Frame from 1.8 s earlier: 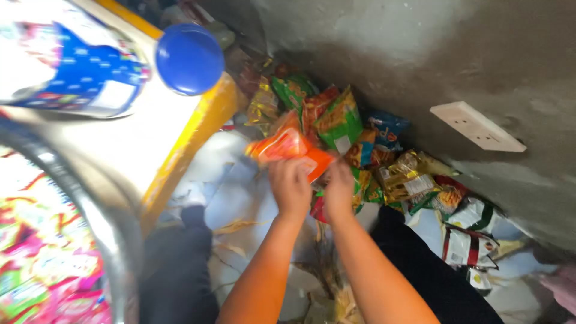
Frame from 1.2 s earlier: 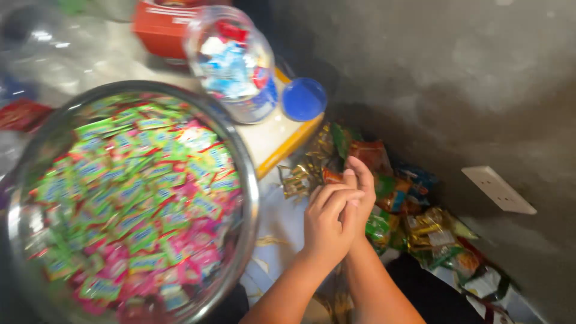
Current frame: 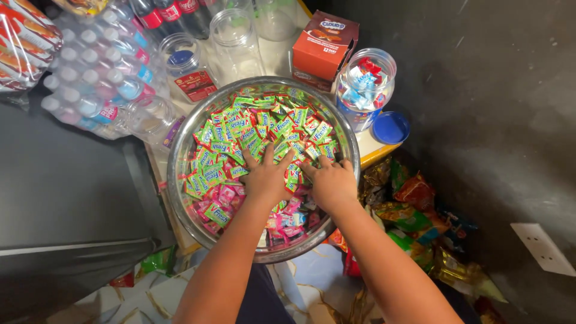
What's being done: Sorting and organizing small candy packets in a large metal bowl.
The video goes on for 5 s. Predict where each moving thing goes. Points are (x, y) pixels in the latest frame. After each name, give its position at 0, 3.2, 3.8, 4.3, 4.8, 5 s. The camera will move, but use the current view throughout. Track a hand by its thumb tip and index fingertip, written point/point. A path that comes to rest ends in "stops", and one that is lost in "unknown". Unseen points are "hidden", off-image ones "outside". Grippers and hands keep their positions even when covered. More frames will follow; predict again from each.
large metal bowl of candy: (264, 169) (264, 169) (264, 169) (264, 169) (303, 111) (302, 103)
left hand: (289, 199)/(294, 150) (290, 138)/(275, 103) (301, 134)/(302, 112) (275, 125)/(263, 99) (295, 137)/(290, 108) (290, 140)/(285, 114)
right hand: (313, 185)/(302, 165) (333, 227)/(336, 229) (326, 133)/(326, 115) (350, 110)/(357, 95) (313, 127)/(318, 100) (309, 131)/(314, 106)

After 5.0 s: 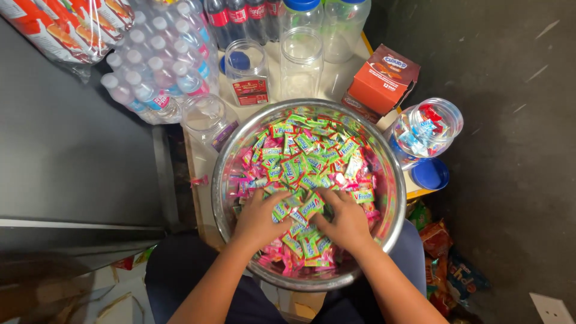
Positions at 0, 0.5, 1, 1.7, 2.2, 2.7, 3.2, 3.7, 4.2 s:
large metal bowl of candy: (309, 194) (305, 207) (298, 224) stops
green candy packets: hidden hidden (325, 176) (307, 183) (311, 178) (316, 177) (309, 179) (232, 139) (201, 121)
left hand: (292, 221)/(287, 192) (281, 207)/(281, 185) (280, 191)/(282, 181) (293, 183)/(294, 180) (290, 169)/(290, 162) (286, 184)/(282, 172) (303, 182)/(295, 184) (231, 145)/(224, 137) (200, 124)/(194, 119)
right hand: (313, 217)/(319, 189) (322, 199)/(319, 194) (319, 183)/(322, 172) (307, 190)/(316, 196) (309, 188)/(309, 179) (314, 186)/(312, 181) (308, 185)/(312, 187) (238, 147)/(244, 145) (228, 137)/(214, 109)

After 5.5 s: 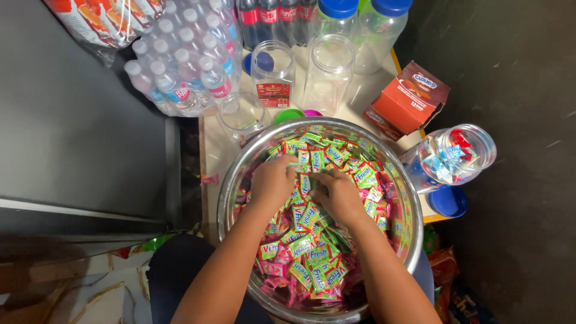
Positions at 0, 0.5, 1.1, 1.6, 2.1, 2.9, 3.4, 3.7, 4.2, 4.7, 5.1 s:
clear jar with purple label: (245, 121) (245, 121) (245, 121) (245, 121) (245, 121) (230, 126) (235, 123) (236, 120) (243, 115) stops
green candy packets: hidden (309, 173) (325, 171) (320, 178) (312, 169) (231, 114) hidden hidden hidden hidden hidden
green candy packets: hidden hidden hidden hidden hidden hidden hidden hidden hidden (313, 175) (327, 169)
left hand: (293, 170)/(295, 163) (303, 180)/(300, 165) (311, 187)/(307, 171) (300, 171)/(299, 166) (310, 180)/(308, 160) (227, 120)/(222, 109) (233, 120)/(234, 113) (240, 122)/(237, 110) (296, 192)/(291, 176) (312, 174)/(308, 170) (315, 198)/(308, 188)
right hand: (313, 193)/(311, 174) (315, 204)/(312, 179) (327, 178)/(329, 170) (326, 179)/(324, 171) (323, 174)/(323, 165) (253, 149)/(245, 106) (260, 133)/(253, 127) (265, 133)/(255, 121) (310, 193)/(306, 182) (309, 185)/(307, 175) (326, 175)/(324, 174)

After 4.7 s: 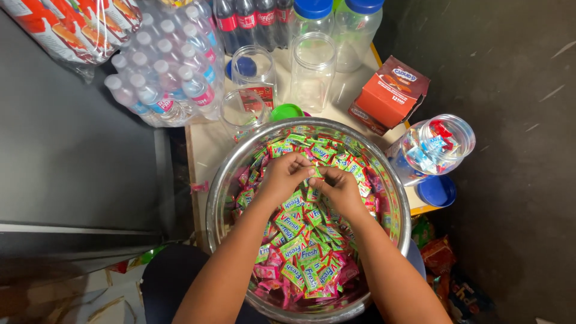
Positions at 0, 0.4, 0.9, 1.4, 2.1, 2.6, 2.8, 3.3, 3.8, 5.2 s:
green candy packets: (314, 173) (328, 166) (329, 169) (307, 153) (245, 112) hidden hidden hidden hidden hidden
green candy packets: hidden hidden hidden hidden hidden hidden hidden (294, 184) (308, 174) (313, 171)
left hand: (313, 172)/(309, 168) (319, 196)/(311, 186) (307, 178)/(305, 178) (302, 162)/(296, 159) (237, 113)/(232, 112) (244, 119)/(244, 117) (277, 153)/(275, 149) (288, 182)/(285, 179) (280, 164)/(280, 156) (295, 169)/(288, 165)
right hand: (310, 183)/(308, 173) (328, 172)/(326, 172) (341, 171)/(338, 170) (314, 162)/(312, 160) (253, 120)/(259, 104) (271, 122)/(272, 115) (296, 149)/(296, 144) (293, 195)/(298, 171) (302, 176)/(302, 173) (316, 175)/(320, 167)

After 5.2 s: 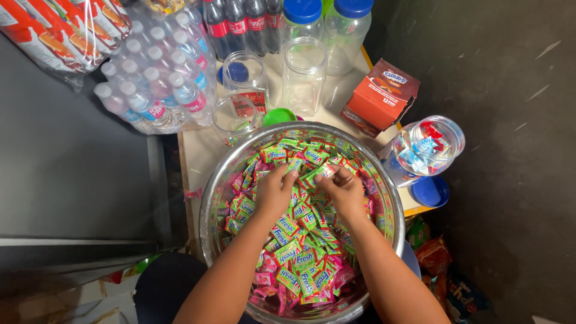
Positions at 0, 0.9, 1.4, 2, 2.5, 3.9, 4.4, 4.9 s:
clear jar with purple label: (238, 120) (238, 120) (220, 101) (220, 101) (229, 104) stops
green candy packets: (315, 175) (246, 108) (243, 110) (231, 110) hidden hidden hidden hidden
left hand: (297, 173)/(290, 170) (234, 112)/(227, 100) (227, 116)/(222, 105) (231, 122)/(224, 108) (297, 175)/(288, 150) (286, 156)/(284, 147) (294, 164)/(290, 160) (284, 158)/(275, 143)
right hand: (318, 178)/(322, 171) (256, 111)/(253, 109) (245, 118)/(243, 100) (250, 117)/(244, 107) (313, 157)/(310, 153) (315, 158)/(315, 155) (308, 163)/(310, 157) (310, 162)/(306, 159)

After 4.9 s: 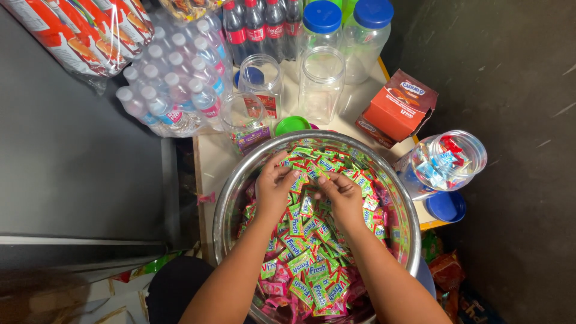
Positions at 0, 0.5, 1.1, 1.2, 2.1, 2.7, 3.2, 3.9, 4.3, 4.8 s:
green candy packets: (311, 174) (316, 177) (274, 125) (256, 112) hidden hidden hidden hidden hidden hidden
green candy packets: hidden hidden hidden hidden hidden hidden (286, 161) (311, 177) (313, 183) (312, 178)
left hand: (297, 173)/(288, 157) (308, 174)/(304, 167) (271, 127)/(267, 119) (251, 112)/(245, 105) (254, 122)/(251, 117) (303, 192)/(299, 165) (296, 171)/(288, 152) (304, 176)/(301, 174) (307, 180)/(307, 180) (312, 178)/(307, 173)
right hand: (323, 178)/(320, 174) (324, 182)/(322, 178) (290, 139)/(287, 129) (273, 131)/(274, 112) (280, 136)/(275, 123) (314, 198)/(313, 175) (325, 186)/(323, 173) (319, 188)/(324, 173) (322, 184)/(326, 169) (320, 183)/(320, 171)

